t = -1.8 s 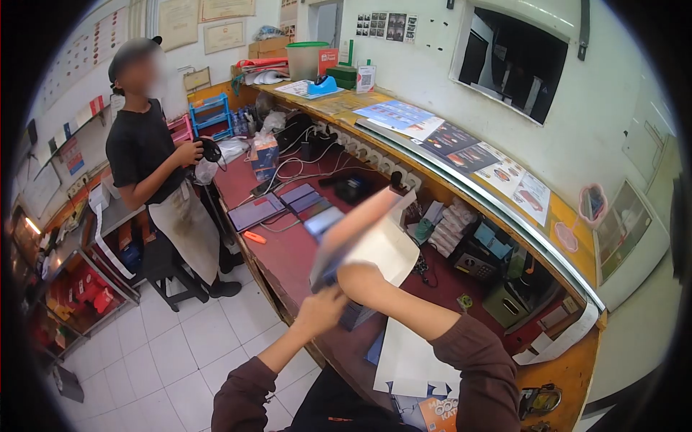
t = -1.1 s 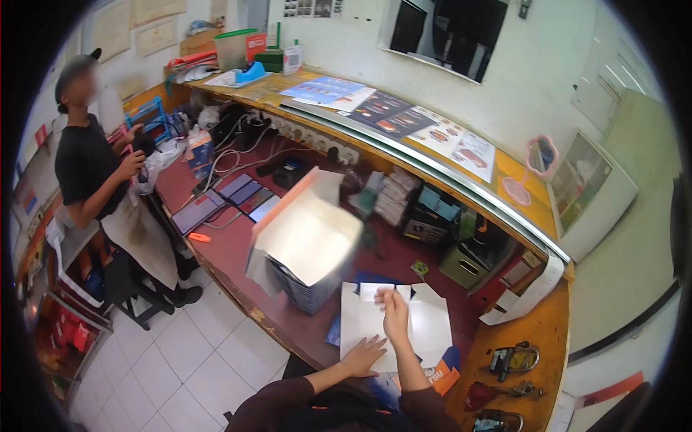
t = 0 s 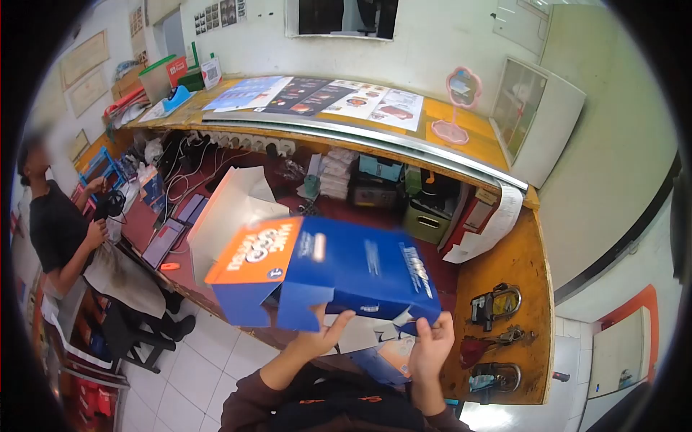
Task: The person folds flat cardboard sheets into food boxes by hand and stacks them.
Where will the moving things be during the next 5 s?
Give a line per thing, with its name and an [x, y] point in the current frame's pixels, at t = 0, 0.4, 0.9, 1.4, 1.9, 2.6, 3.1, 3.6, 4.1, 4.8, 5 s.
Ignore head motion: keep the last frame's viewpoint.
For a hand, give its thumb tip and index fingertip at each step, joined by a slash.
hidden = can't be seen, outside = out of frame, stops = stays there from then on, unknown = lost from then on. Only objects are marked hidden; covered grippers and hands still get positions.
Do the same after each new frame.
blue and orange cardboard food box: [330, 272] [341, 271] [386, 286] [358, 306] [378, 301] [352, 263] [368, 286] [369, 311] [217, 227] [223, 231] [227, 229]
left hand: [351, 319]/[338, 293] [283, 302]/[329, 278] [351, 314]/[345, 323] [294, 288]/[309, 286] [292, 319]/[321, 340] [328, 309]/[324, 297] [293, 294]/[317, 303] [318, 321]/[294, 297] [246, 297]/[238, 284] [242, 295]/[244, 289] [233, 293]/[230, 279]
right hand: [420, 321]/[424, 316] [381, 334]/[387, 318] [390, 338]/[419, 314] [405, 319]/[406, 296] [379, 326]/[390, 307] [397, 304]/[404, 296] [369, 299]/[380, 284] [328, 313]/[336, 289] [243, 294]/[247, 287] [247, 279]/[252, 277] [224, 273]/[229, 271]

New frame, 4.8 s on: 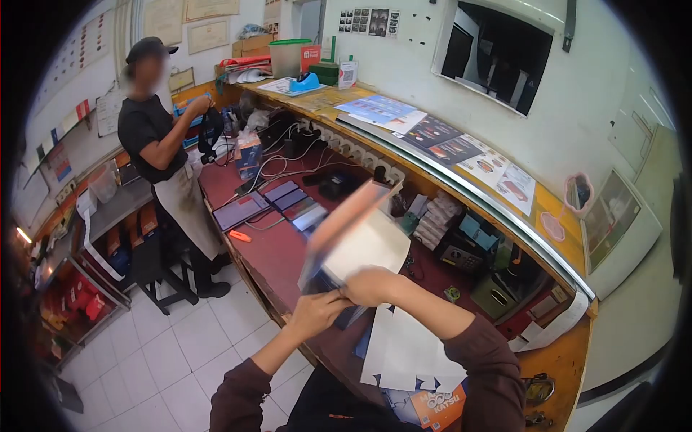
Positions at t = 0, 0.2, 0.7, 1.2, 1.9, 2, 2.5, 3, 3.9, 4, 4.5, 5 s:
blue and orange cardboard food box: [411, 352] [411, 352] [411, 352] [411, 352] [432, 348] [431, 348] [429, 351] [503, 312] [485, 340] [490, 341] [525, 355] [481, 372]
left hand: [342, 309]/[349, 305] [326, 301]/[330, 287] [340, 298]/[330, 275] [388, 338]/[384, 320] [400, 375]/[408, 367] [403, 373]/[406, 367] [404, 365]/[399, 365] [445, 344]/[441, 335] [460, 373]/[464, 358] [462, 379]/[467, 364] [458, 370]/[453, 366] [411, 327]/[416, 321]
right hand: [354, 297]/[358, 296] [334, 282]/[337, 282] [369, 215]/[381, 220] [435, 232]/[424, 232] [390, 390]/[390, 390] [386, 390]/[386, 387] [395, 385]/[402, 377] [439, 374]/[419, 371] [496, 384]/[505, 379] [500, 383]/[505, 375] [471, 397]/[501, 383] [512, 384]/[499, 369]

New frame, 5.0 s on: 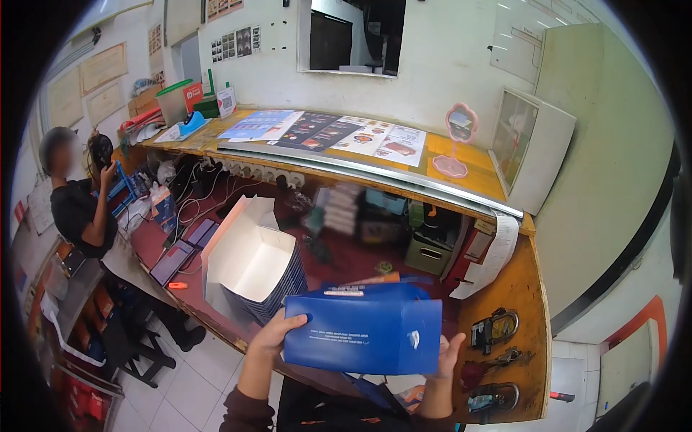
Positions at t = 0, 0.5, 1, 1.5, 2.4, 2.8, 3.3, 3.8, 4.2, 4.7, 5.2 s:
blue and orange cardboard food box: [363, 333] [393, 296] [384, 281] [344, 289] [379, 325] [289, 261] [220, 239] [226, 246] [232, 241] [242, 253] [242, 253]
left hand: [299, 309]/[312, 303] [315, 337]/[334, 347] [345, 317]/[352, 316] [337, 330]/[335, 322] [360, 370]/[349, 362] [291, 315]/[296, 311] [244, 307]/[246, 302] [245, 309]/[247, 299] [231, 298]/[226, 284] [310, 315]/[299, 301] [313, 261]/[339, 256]
right hand: [446, 334]/[424, 323] [393, 336]/[399, 322] [386, 336]/[372, 322] [385, 328]/[392, 320] [372, 325]/[379, 315] [305, 336]/[311, 321] [244, 288]/[255, 283] [234, 286]/[238, 285] [233, 279]/[245, 280] [348, 216]/[335, 212] [458, 298]/[436, 280]

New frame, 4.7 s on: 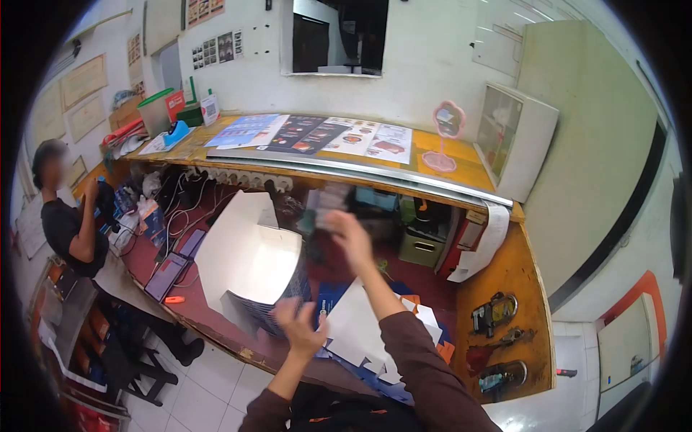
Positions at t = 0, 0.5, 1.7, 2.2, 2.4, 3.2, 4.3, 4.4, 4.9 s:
blue and orange cardboard food box: [365, 329] [365, 329] [376, 332] [357, 297] [382, 323] [440, 331] [375, 316] [373, 312] [391, 333]
left hand: [320, 316]/[310, 303] [314, 263]/[338, 256] [368, 354]/[365, 350] [377, 341]/[375, 325] [392, 360]/[385, 337] [365, 332]/[380, 327] [361, 346]/[358, 331] [362, 346]/[357, 329] [337, 338]/[350, 331]
right hand: [348, 216]/[335, 213] [457, 287]/[434, 271] [364, 383]/[364, 376] [441, 354]/[437, 350] [447, 365]/[455, 361] [376, 373]/[391, 354] [447, 341]/[434, 332] [436, 344]/[428, 335] [407, 336]/[414, 327]

